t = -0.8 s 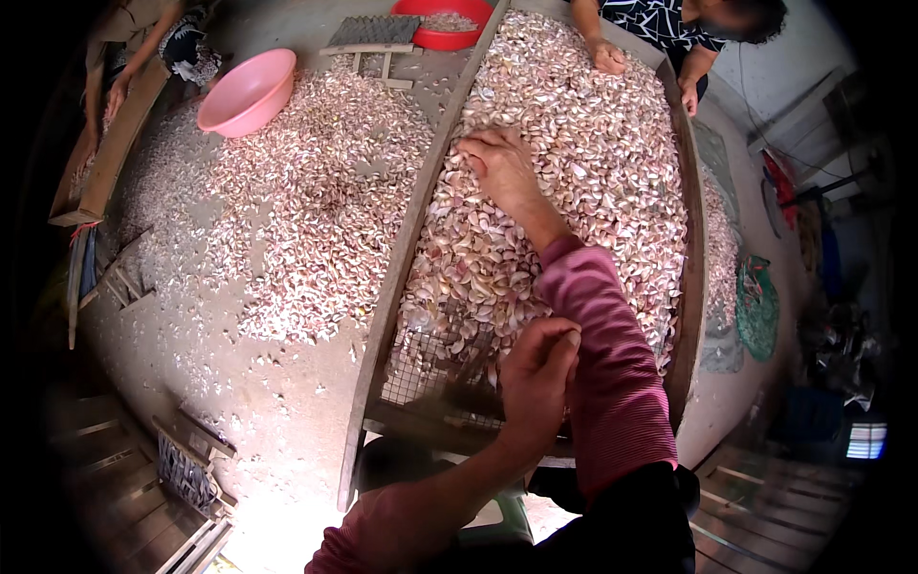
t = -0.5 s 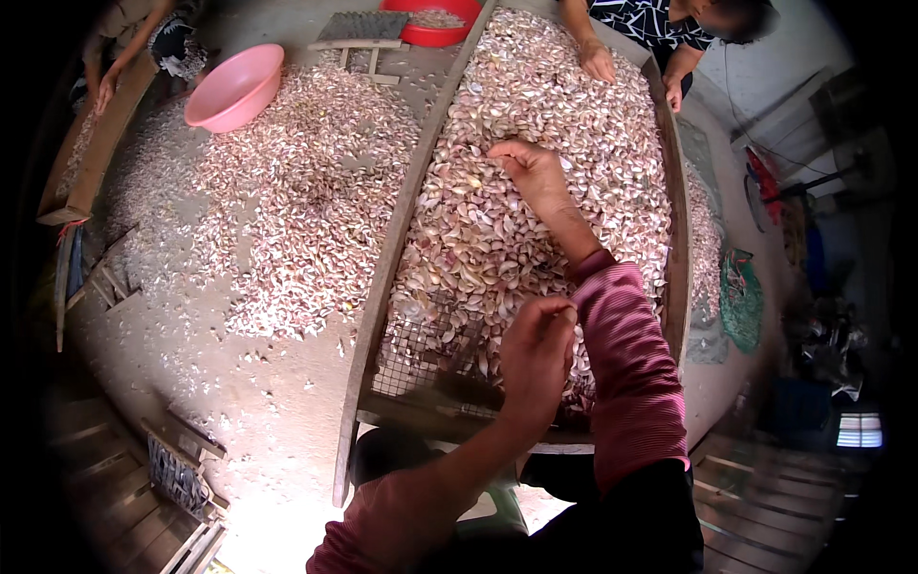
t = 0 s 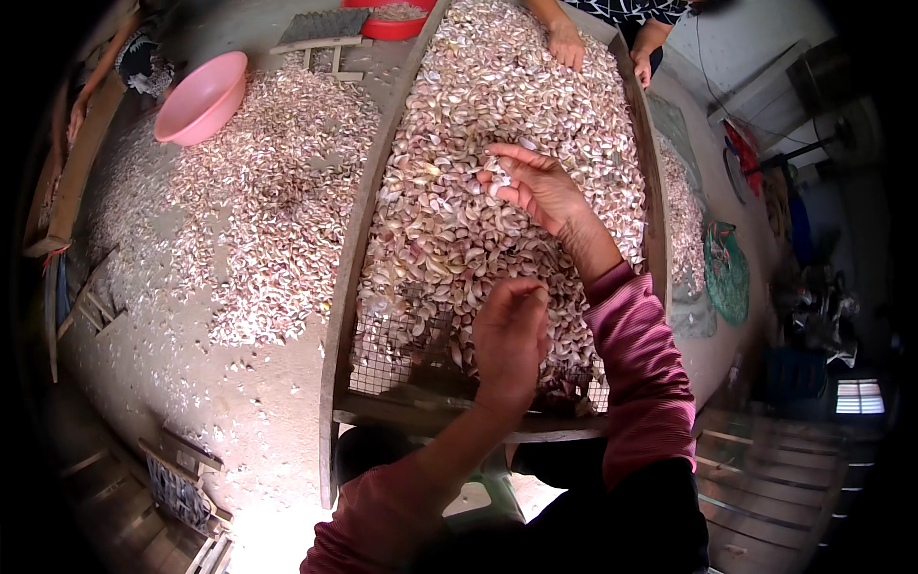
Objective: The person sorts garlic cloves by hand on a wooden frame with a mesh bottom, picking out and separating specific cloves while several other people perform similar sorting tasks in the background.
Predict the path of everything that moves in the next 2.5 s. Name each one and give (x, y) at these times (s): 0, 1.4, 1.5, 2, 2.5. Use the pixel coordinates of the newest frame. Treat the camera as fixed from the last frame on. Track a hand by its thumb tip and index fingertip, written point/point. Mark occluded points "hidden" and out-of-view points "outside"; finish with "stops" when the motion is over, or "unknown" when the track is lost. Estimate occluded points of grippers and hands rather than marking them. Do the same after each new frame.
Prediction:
pale garlic clove: (499, 184) (542, 201) (546, 202) (560, 255) hidden
handful of garlic cloves: hidden (560, 309) (557, 307) (535, 320) hidden
left hand: (543, 292)/(544, 290) (565, 306)/(566, 303) (562, 304)/(564, 303) (522, 268)/(552, 278) (544, 284)/(548, 305)
right hand: (504, 163)/(489, 150) (540, 200)/(534, 192) (550, 201)/(541, 194) (567, 260)/(558, 245) (504, 205)/(497, 196)

